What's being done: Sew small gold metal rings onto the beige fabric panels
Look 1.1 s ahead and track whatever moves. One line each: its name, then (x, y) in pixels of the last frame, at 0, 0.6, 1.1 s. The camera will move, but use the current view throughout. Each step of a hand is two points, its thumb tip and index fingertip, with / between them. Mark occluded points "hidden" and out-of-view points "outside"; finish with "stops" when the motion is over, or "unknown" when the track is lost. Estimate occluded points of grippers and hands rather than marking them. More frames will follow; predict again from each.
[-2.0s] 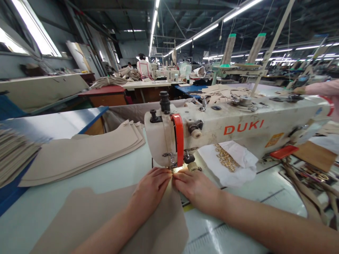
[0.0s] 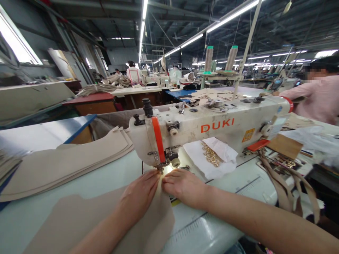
beige fabric panel: (106, 224) (103, 227) outside
left hand: (157, 181)/(163, 177) (158, 181)/(163, 176) (149, 196)/(157, 189)
right hand: (165, 193)/(167, 191) (165, 194)/(167, 192) (159, 209)/(160, 207)

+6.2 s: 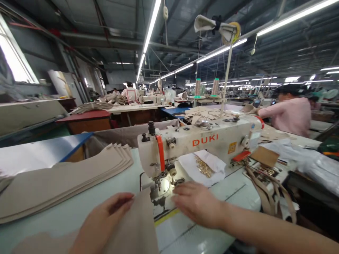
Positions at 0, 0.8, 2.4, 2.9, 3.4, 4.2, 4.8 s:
beige fabric panel: (90, 240) outside (97, 244) (109, 230) (109, 229) outside outside
small gold ring: hidden hidden hidden hidden hidden (167, 202) (149, 205)
left hand: (129, 201)/(131, 202) (139, 203)/(141, 202) (139, 203)/(141, 202) (135, 201)/(137, 200) (136, 202)/(139, 201) (142, 214)/(146, 215) (142, 211)/(144, 211)
right hand: (178, 204)/(173, 201) (197, 153)/(196, 148) (213, 173)/(211, 171) (209, 168)/(206, 171) (213, 176)/(208, 179) (168, 205)/(168, 203) (150, 206)/(152, 203)

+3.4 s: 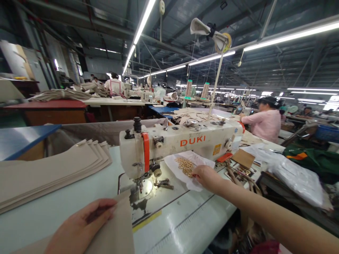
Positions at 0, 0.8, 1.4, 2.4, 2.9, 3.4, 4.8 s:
beige fabric panel: (69, 246) outside outside outside outside outside outside
small gold ring: hidden (148, 207) (125, 212) (119, 215) (116, 225) (116, 220) (119, 222)
small beige fabric strip: hidden (122, 216) (121, 214) (114, 218) (115, 228) (120, 217) (124, 220)
left hand: (110, 208)/(114, 207) (116, 223)/(122, 222) (117, 219)/(119, 219) (119, 214)/(121, 214) (114, 227)/(112, 229) (118, 223)/(108, 228) (115, 247)/(120, 207)
right hand: (197, 177)/(192, 180) (149, 210)/(148, 207) (127, 212)/(130, 209) (118, 214)/(125, 211) (113, 237)/(122, 221) (126, 217)/(127, 219) (129, 220)/(131, 221)

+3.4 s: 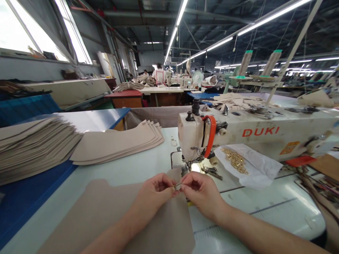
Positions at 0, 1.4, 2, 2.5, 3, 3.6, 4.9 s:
beige fabric panel: (124, 215) (123, 223) (121, 231) (121, 227) (123, 227) (127, 226) (127, 224)
left hand: (178, 190)/(171, 191) (174, 206)/(175, 177) (180, 190)/(183, 197) (179, 189)/(182, 195) (181, 189)/(183, 195) (181, 187)/(185, 192) (183, 185)/(185, 190)
right hand: (183, 188)/(183, 190) (183, 190)/(185, 192) (184, 187)/(185, 194) (201, 235)/(199, 234) (187, 223)/(191, 223) (188, 227)/(191, 225) (187, 223)/(190, 221)

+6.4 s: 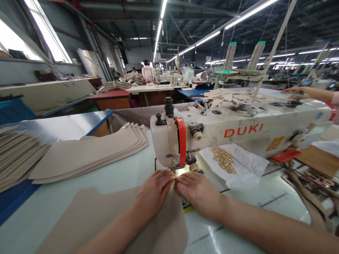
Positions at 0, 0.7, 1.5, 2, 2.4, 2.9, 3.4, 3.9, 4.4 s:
beige fabric panel: (118, 222) (120, 217) (115, 228) (115, 229) (112, 224) (113, 221) (116, 224) outside outside
left hand: (173, 180)/(177, 181) (173, 177)/(176, 178) (171, 186)/(176, 179) (172, 186)/(177, 181) (172, 184)/(177, 180) (172, 182)/(176, 177) (171, 183)/(176, 177) (149, 230)/(154, 197) outside
right hand: (179, 193)/(178, 192) (179, 190)/(178, 188) (178, 201)/(178, 200) (179, 201)/(178, 199) (178, 198)/(179, 196) (179, 195)/(178, 193) (178, 196)/(177, 194) (171, 225)/(168, 223) (170, 222)/(167, 223)

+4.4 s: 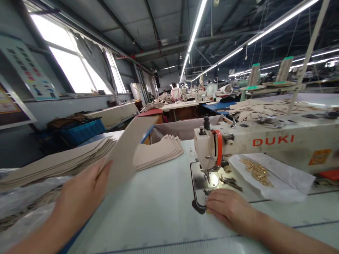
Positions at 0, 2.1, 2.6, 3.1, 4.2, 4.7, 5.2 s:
beige fabric panel: hidden (153, 224) (157, 224) (154, 221) (154, 221) (171, 191) (170, 189)
small beige fabric strip: hidden hidden hidden hidden (191, 189) (197, 184) (197, 184)
left hand: (110, 174)/(122, 156) (194, 236)/(198, 229) outside/(183, 246) (39, 210)/(28, 220) (186, 192)/(191, 181) (197, 184)/(195, 183) (196, 185)/(196, 185)
right hand: (210, 208)/(207, 211) (207, 213)/(199, 205) (204, 221)/(195, 209) (203, 222)/(193, 211) (212, 218)/(207, 208) (253, 168)/(251, 170) unknown

